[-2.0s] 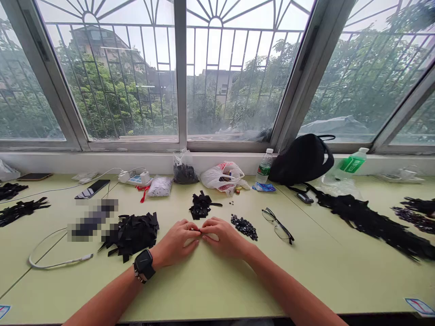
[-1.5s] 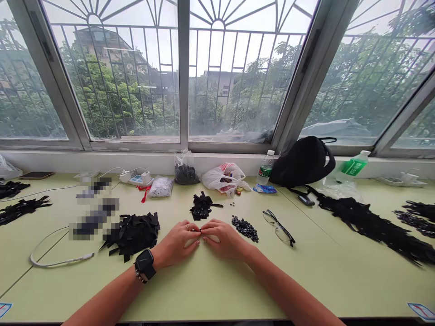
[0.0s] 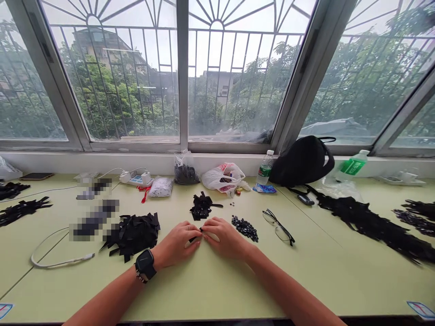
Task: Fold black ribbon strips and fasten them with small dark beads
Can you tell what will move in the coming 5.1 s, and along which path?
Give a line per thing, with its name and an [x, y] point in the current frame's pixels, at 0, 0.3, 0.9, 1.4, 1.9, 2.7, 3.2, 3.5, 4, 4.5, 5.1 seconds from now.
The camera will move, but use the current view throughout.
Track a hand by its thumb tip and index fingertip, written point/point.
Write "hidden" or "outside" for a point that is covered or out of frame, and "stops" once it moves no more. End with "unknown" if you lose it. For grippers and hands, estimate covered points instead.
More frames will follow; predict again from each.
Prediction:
left hand: [200, 243]/[206, 240] [200, 242]/[207, 240] [198, 235]/[206, 231] [198, 241]/[207, 231] [198, 243]/[208, 229] [194, 237]/[207, 227] [195, 240]/[207, 225] [195, 240]/[207, 224] [198, 243]/[210, 232] [199, 249]/[207, 231] [199, 251]/[204, 226]

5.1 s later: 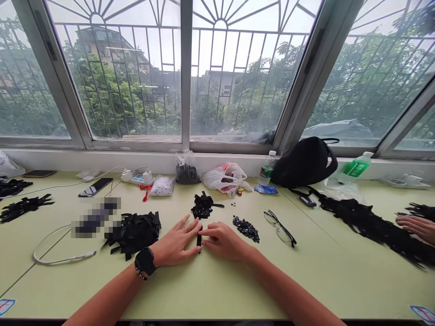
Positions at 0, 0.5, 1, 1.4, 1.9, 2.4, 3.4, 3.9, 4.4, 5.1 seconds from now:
right hand: [205, 242]/[200, 240] [205, 240]/[202, 240] [203, 244]/[199, 246] [203, 249]/[199, 249] [202, 253]/[196, 248] [202, 255]/[197, 250] [231, 218]/[226, 213] [234, 219]/[227, 217] [236, 224]/[230, 225] [237, 222]/[232, 226]

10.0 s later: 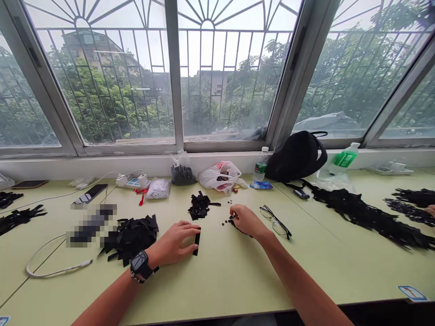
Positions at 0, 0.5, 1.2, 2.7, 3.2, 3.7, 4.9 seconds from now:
right hand: [239, 219]/[232, 218] [236, 217]/[230, 220] [236, 218]/[230, 219] [216, 216]/[212, 220] [200, 242]/[199, 249] [201, 237]/[200, 244] [202, 242]/[203, 248]

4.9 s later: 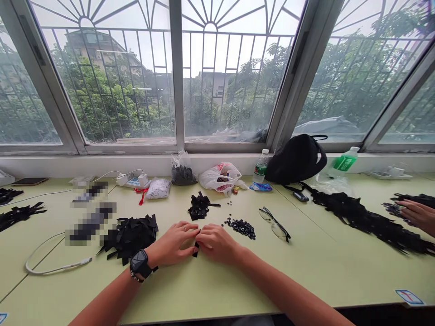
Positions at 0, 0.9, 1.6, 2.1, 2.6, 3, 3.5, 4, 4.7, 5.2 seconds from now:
black ribbon strip: [196, 247] [193, 254] [196, 243] [201, 237] [199, 227] [199, 222] hidden hidden hidden hidden
left hand: [196, 251]/[206, 238] [191, 249]/[205, 242] [197, 246]/[202, 239] [193, 240]/[196, 244] [194, 241]/[197, 243] [194, 241]/[198, 243] [195, 241]/[199, 242] [185, 229]/[185, 226] [190, 236]/[196, 231] [193, 238]/[195, 241]
right hand: [201, 243]/[203, 249] [194, 250]/[198, 253] [206, 239]/[199, 241] [206, 239]/[200, 241] [202, 238]/[195, 228] [202, 239]/[197, 235] [201, 237]/[197, 221] [203, 239]/[197, 223] [203, 238]/[197, 227] [203, 234]/[198, 230]

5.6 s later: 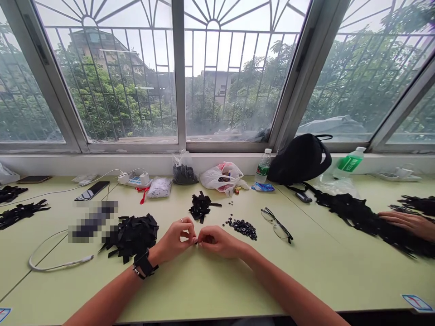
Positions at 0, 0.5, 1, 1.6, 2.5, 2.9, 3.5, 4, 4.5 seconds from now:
black ribbon strip: [195, 241] [194, 240] [194, 237] [194, 235] [197, 225] [197, 232] stops
left hand: [198, 241]/[191, 244] [191, 241]/[198, 243] [189, 240]/[198, 240] [192, 230]/[198, 231] [197, 227]/[193, 235] [198, 232]/[196, 237] stops
right hand: [199, 246]/[201, 248] [202, 235]/[198, 227] [198, 230]/[196, 215] [199, 232]/[200, 237] [223, 210]/[223, 214] [236, 214]/[233, 215] [230, 214]/[227, 218] [216, 226]/[212, 228] [208, 238]/[204, 238]

